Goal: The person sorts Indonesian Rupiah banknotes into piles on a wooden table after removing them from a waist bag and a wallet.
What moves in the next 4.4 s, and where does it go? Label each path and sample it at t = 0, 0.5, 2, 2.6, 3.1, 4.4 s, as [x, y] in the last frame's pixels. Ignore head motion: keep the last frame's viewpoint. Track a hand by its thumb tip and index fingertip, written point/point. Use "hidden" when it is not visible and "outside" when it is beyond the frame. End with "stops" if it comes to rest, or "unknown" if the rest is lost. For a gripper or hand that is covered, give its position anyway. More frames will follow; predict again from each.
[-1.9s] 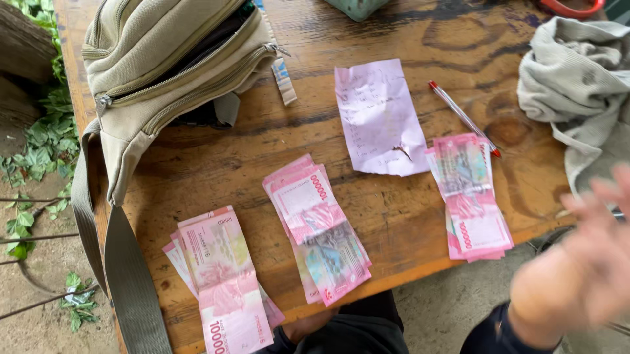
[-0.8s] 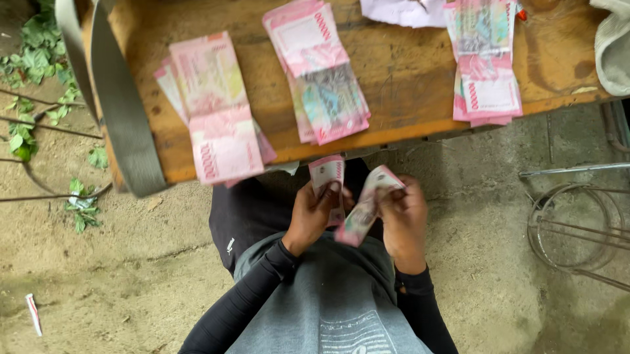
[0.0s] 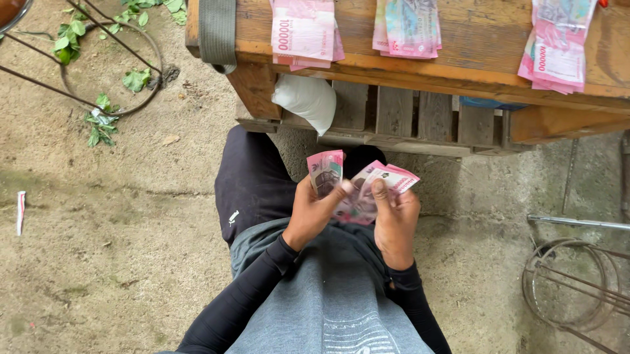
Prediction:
stack of pink rupiah banknotes: [304, 32] [304, 32] [304, 32] [304, 32] [304, 32] outside
small bundle of pink rupiah banknotes: [356, 187] [350, 185] [448, 163] [396, 175] [341, 170] [261, 169]
left hand: [341, 184]/[342, 171] [344, 199]/[338, 179] outside [395, 287]/[442, 197] [345, 158]/[368, 152] [270, 161]/[290, 136]
right hand: [370, 183]/[367, 178] [373, 178]/[374, 170] [451, 143]/[444, 136] [396, 160]/[396, 152] [365, 167]/[392, 138] [319, 30]/[310, 11]

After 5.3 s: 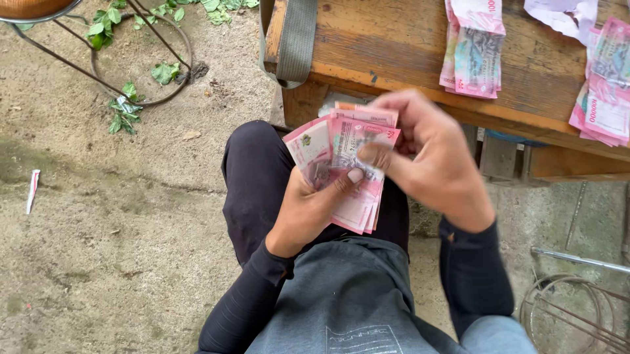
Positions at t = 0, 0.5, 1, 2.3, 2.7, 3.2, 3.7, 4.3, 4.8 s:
stack of pink rupiah banknotes: [359, 165] [333, 165] [342, 172] [397, 203] [399, 194] [409, 189] [399, 203] [407, 207] [397, 210]
small bundle of pink rupiah banknotes: [310, 149] hidden hidden [339, 174] [341, 176] [337, 180] [342, 180] [352, 177] [347, 175]
left hand: [357, 176]/[362, 157] [329, 172]/[328, 126] [344, 165]/[363, 157] [355, 176]/[359, 174] [354, 176]/[361, 175] [356, 180]/[359, 182] [368, 193]/[365, 183] [382, 192]/[375, 179] [374, 190]/[368, 178]
right hand: [362, 153]/[359, 115] [342, 197]/[368, 155] [363, 181]/[391, 150] [393, 179]/[397, 169] [400, 179]/[398, 175] [403, 182]/[402, 176] [394, 190]/[392, 183] [403, 195]/[402, 185] [388, 197]/[389, 186]

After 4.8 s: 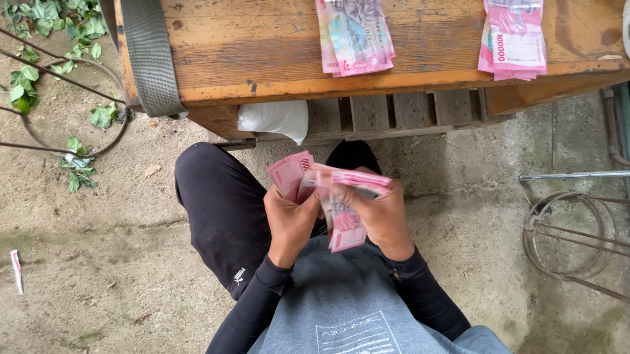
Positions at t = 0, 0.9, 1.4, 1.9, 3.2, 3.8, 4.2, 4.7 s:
stack of pink rupiah banknotes: [348, 202] [403, 271] [396, 248] [417, 180] [312, 217] [279, 226] [119, 297] outside
small bundle of pink rupiah banknotes: [293, 177] [263, 170] outside outside stops
left hand: [324, 185]/[316, 173] [285, 172]/[287, 146] outside outside [319, 202]/[305, 166] [239, 184]/[243, 158] [16, 263]/[68, 231] outside
right hand: [335, 191]/[335, 178] [379, 286]/[376, 275] [372, 260]/[363, 249] [402, 161]/[398, 162] [317, 249]/[314, 234] [300, 230]/[304, 230] [200, 286]/[229, 222] outside

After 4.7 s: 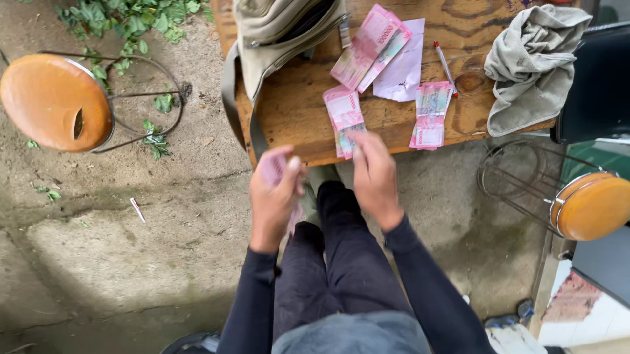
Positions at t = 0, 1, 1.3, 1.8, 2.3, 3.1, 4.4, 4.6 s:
beige waist bag: [285, 28] [298, 20] [285, 13] [284, 7] [293, 20] [295, 2] [294, 25] [284, 7]
stack of pink rupiah banknotes: [282, 182] outside outside outside outside outside [227, 15] [202, 16]
left hand: [296, 162]/[292, 150] outside outside outside outside outside outside outside
right hand: [359, 148]/[351, 135] outside outside outside outside outside [286, 58]/[322, 50] [279, 31]/[319, 20]

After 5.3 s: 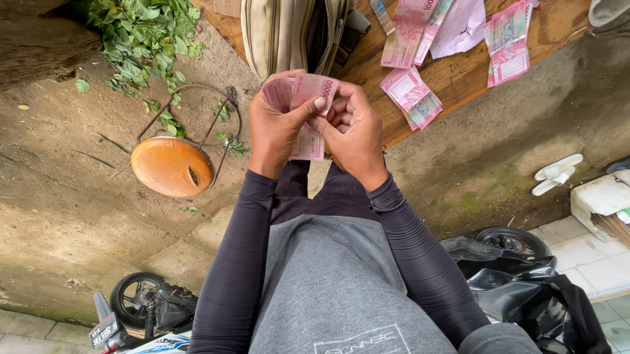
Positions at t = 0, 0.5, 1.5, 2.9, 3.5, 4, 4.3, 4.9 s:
beige waist bag: [293, 35] [293, 35] [320, 51] [322, 63] [332, 68] [328, 65] stops
stack of pink rupiah banknotes: [303, 110] [307, 118] [351, 46] [351, 113] [294, 27] [307, 80] [338, 75] [362, 110]
left hand: [323, 101]/[305, 73] [305, 98]/[309, 79] [334, 0]/[316, 11] [279, 50]/[278, 28] [313, 37]/[301, 16] [302, 64]/[312, 51] [318, 78]/[300, 74] [329, 82]/[311, 76]
right hand: [311, 116]/[326, 89] [331, 112]/[336, 110] [340, 32]/[344, 41] [346, 78]/[344, 91] [330, 66]/[339, 86] [325, 69]/[338, 86] [349, 82]/[350, 93] [384, 86]/[383, 97]

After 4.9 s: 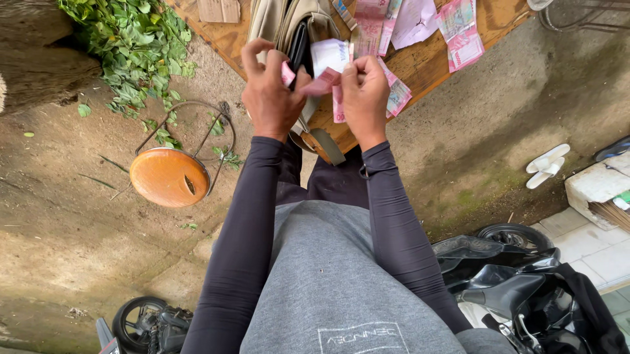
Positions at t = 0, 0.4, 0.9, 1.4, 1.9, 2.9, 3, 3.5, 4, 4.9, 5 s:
black wallet: [298, 51] [227, 85] [227, 115] [236, 97] [243, 105] [340, 78] [318, 73] [338, 66] [345, 71] [364, 95] [377, 98]
stack of pink rupiah banknotes: [330, 90] [331, 98] [315, 58] [323, 116] [311, 130] [377, 134] [367, 110] [421, 117] [394, 121] [484, 266] [462, 262]
purple 10,000 rupiah banknote: [330, 55] [322, 69] [295, 65] [309, 58] [295, 57] hidden hidden hidden hidden hidden hidden
left hand: [298, 68]/[281, 64] [211, 98]/[228, 73] [232, 151]/[246, 93] [240, 137]/[263, 86] [212, 113]/[235, 80] [371, 126]/[383, 83] [363, 120]/[370, 66] [374, 122]/[380, 56] [381, 134]/[377, 80] [352, 121]/[348, 35] [382, 121]/[369, 37]
right hand: [346, 67]/[347, 77] [343, 72]/[347, 59] [303, 37]/[335, 22] [324, 91]/[315, 68] [301, 111]/[294, 78] [423, 116]/[409, 88] [476, 70]/[458, 29] [461, 118]/[467, 58] [400, 132]/[417, 127] [472, 274]/[441, 266] [443, 260]/[436, 234]

